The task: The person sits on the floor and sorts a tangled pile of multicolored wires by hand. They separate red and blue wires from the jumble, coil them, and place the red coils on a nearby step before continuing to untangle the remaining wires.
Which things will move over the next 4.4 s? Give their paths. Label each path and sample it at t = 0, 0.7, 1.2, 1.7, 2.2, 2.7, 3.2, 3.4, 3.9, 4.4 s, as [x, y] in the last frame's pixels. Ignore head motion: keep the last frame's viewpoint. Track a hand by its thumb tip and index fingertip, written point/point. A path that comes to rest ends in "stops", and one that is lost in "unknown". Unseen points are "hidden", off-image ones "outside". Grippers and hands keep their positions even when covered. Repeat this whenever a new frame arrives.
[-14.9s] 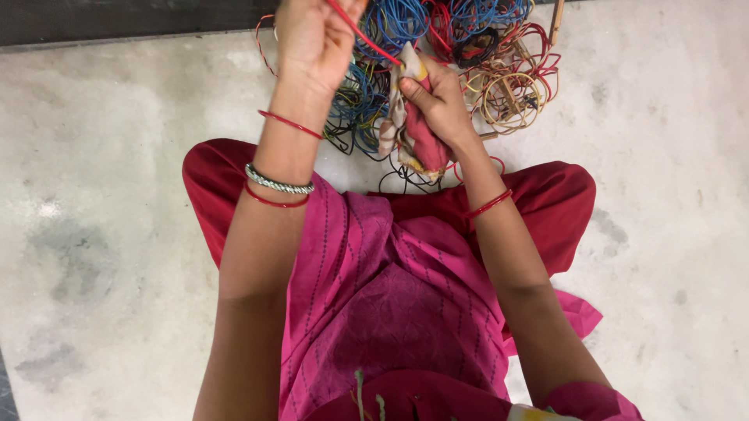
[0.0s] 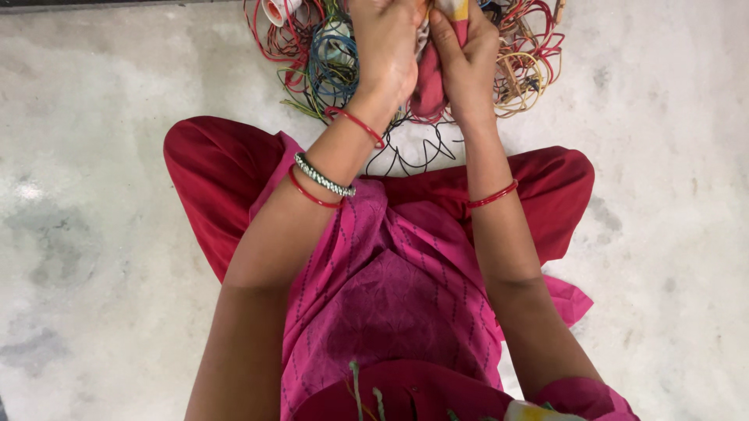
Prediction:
red wire: hidden hidden hidden hidden hidden hidden [422, 45] [424, 46] [434, 25] [401, 11]
pink, white and yellow cloth: [431, 68] [424, 75] [429, 69] [423, 80] [421, 74] [438, 59] [445, 79] [434, 91] [440, 103] [440, 103]
left hand: outside/[411, 11] outside outside/[399, 16] [412, 54]/[414, 58] [398, 78]/[395, 77] [393, 101]/[393, 100] [427, 70]/[407, 89] [426, 90]/[402, 110] [431, 53]/[444, 43] [413, 29]/outside
right hand: [433, 14]/[431, 7] [423, 22]/[423, 19] [449, 16]/[446, 10] [447, 11]/[430, 14] [439, 6]/[438, 12] outside [441, 25]/[450, 25] [425, 44]/outside [405, 42]/[407, 34] [392, 70]/[393, 53]

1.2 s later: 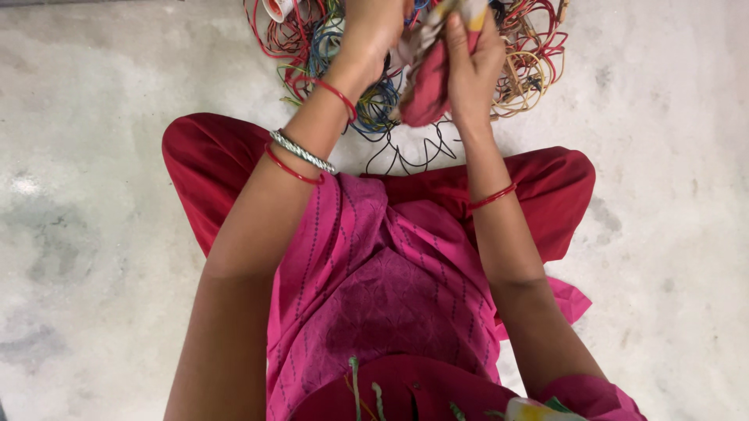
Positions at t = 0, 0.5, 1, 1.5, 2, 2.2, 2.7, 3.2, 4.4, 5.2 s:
red wire: hidden hidden hidden hidden [424, 44] [426, 45] [436, 23] [403, 9] [409, 60] [452, 20]
pink, white and yellow cloth: [431, 68] [425, 79] [423, 73] [440, 58] [447, 78] [435, 91] [447, 98] stops
left hand: outside/[402, 14] [414, 53]/[417, 56] [400, 76]/[397, 75] [395, 99]/[395, 99] [429, 69]/[409, 87] [429, 89]/[404, 109] [434, 51]/[447, 41] [415, 27]/outside [401, 66]/[399, 76] [455, 8]/[465, 31]
right hand: [452, 14]/[449, 9] [450, 9]/[433, 12] [442, 4]/[441, 10] outside [443, 24]/[453, 23] [428, 43]/outside [407, 40]/[410, 33] [395, 68]/[395, 51] [414, 52]/[412, 44] [433, 32]/[452, 7]

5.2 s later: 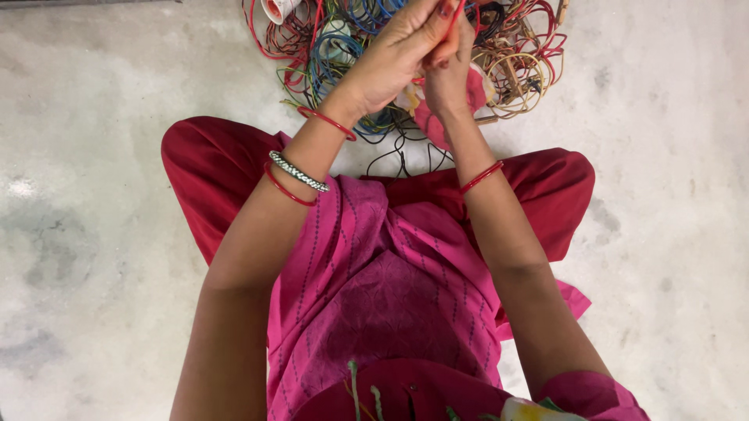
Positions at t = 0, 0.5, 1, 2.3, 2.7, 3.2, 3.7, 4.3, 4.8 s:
red wire: [452, 20] [446, 17] [426, 25] [421, 35] [424, 30] [429, 16] [438, 15] [410, 26] [390, 41]
left hand: [454, 7]/[464, 31] outside [413, 15]/[416, 1] [412, 33]/[389, 58] outside/[402, 40] outside/[441, 15] [432, 27]/outside [409, 60]/[398, 11] [394, 63]/[370, 42]
right hand: [433, 32]/[452, 7] [403, 43]/[400, 43] [394, 54]/[400, 50] [425, 30]/[424, 29] [458, 10]/[437, 14] [417, 28]/[410, 37] [401, 53]/[402, 51] [394, 78]/[407, 60] [407, 62]/[419, 57]

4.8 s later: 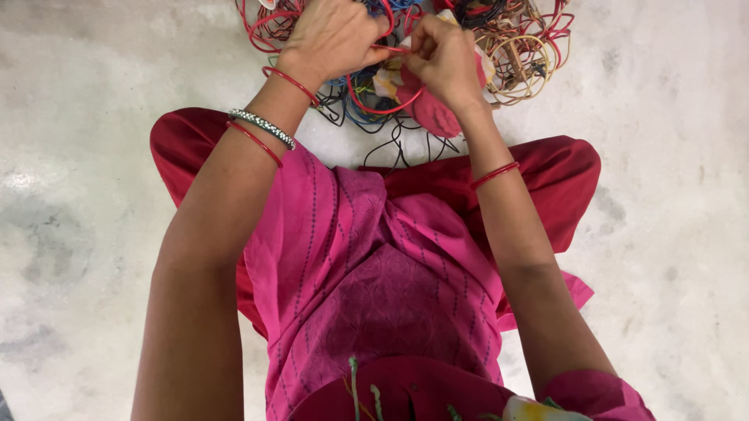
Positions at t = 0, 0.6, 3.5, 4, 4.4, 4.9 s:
red wire: [390, 33] [403, 34] outside [374, 54] [387, 19] [386, 16]
left hand: [394, 56]/[369, 34] [409, 53]/[406, 58] outside outside unknown
right hand: [407, 54]/[420, 49] [434, 23]/[435, 11] outside/[389, 8] [386, 8]/[390, 11] [383, 23]/[392, 26] [402, 36]/[413, 38]

